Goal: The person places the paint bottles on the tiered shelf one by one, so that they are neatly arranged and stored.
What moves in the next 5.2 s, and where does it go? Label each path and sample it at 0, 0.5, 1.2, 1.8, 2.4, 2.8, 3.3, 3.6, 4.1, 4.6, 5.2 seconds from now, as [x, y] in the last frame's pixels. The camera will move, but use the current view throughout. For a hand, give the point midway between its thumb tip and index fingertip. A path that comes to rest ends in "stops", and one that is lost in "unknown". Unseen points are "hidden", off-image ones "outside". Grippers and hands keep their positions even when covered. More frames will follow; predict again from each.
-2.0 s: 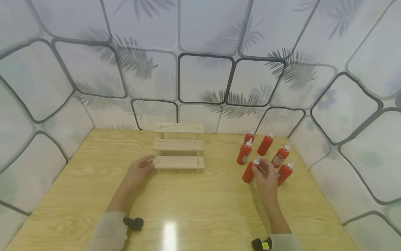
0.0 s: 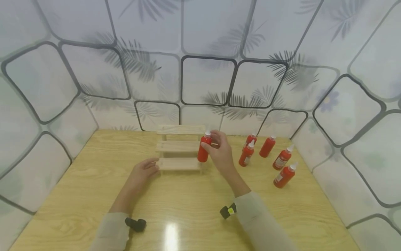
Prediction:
red paint bottle: [204, 148] [188, 135] [168, 119] stops
red paint bottle: [246, 155] [246, 155] [246, 155] [246, 155] [246, 155] [246, 155] [246, 155] [245, 156] [245, 155] [246, 155] [237, 152]
right hand: [205, 138] [188, 124] [166, 110] [166, 107] [196, 127] [225, 139] [251, 147] [252, 149] [250, 149] [248, 149] [239, 144]

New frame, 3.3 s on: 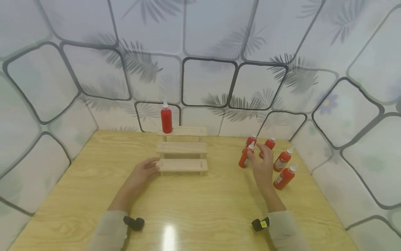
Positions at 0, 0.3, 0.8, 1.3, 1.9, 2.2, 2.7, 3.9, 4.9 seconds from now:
red paint bottle: [246, 157] [247, 157] [246, 156] [246, 157] [238, 153] [230, 149] [214, 138] [184, 120] [183, 120]
right hand: [252, 148] [252, 150] [250, 150] [248, 150] [239, 145] [232, 140] [216, 130] [184, 111] [218, 124]

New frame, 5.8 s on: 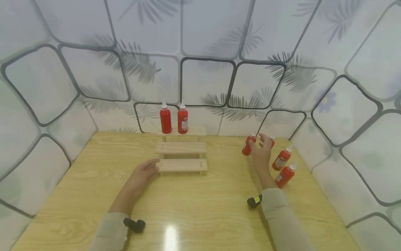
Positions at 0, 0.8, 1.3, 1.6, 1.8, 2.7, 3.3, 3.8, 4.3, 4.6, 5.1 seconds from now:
red paint bottle: [249, 145] [249, 145] [244, 143] [235, 138] [228, 134] [202, 122] [199, 120] stops
right hand: [254, 137] [251, 136] [247, 134] [238, 129] [230, 126] [203, 112] [199, 111] [203, 112] [230, 128] [251, 142] [291, 155]

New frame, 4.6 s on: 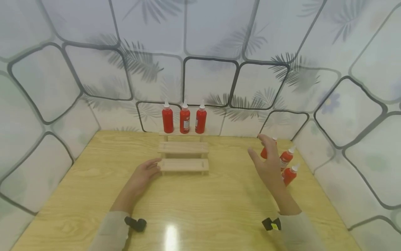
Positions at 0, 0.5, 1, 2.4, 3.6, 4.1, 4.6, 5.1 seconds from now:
red paint bottle: [289, 176] [289, 176] [286, 177] [281, 175] [230, 149] [199, 139] [180, 137] [169, 137]
right hand: [253, 142] [294, 156] [295, 169] [287, 165] [233, 140] [199, 131] [179, 129] [168, 129]

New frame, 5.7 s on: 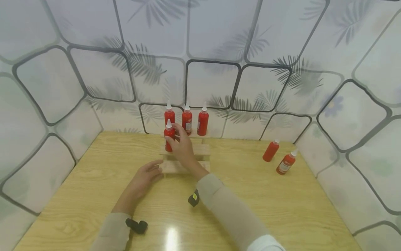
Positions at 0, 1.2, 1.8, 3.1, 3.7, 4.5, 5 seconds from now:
red paint bottle: [286, 163] [286, 163] [286, 163] [286, 163] [277, 160] [237, 148] [214, 142]
right hand: [169, 130] [244, 138] [289, 151] [290, 155] [281, 152] [242, 141] [217, 134]

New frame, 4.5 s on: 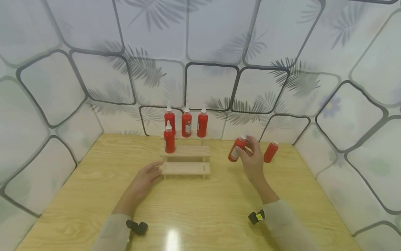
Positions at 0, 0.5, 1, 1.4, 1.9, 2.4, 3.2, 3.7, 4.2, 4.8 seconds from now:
red paint bottle: [237, 149] [213, 143] [199, 139] [188, 138] [185, 140] stops
right hand: [241, 142] [216, 135] [200, 131] [188, 130] [185, 132] [208, 135] [263, 137] [275, 141] [275, 144] [270, 143]

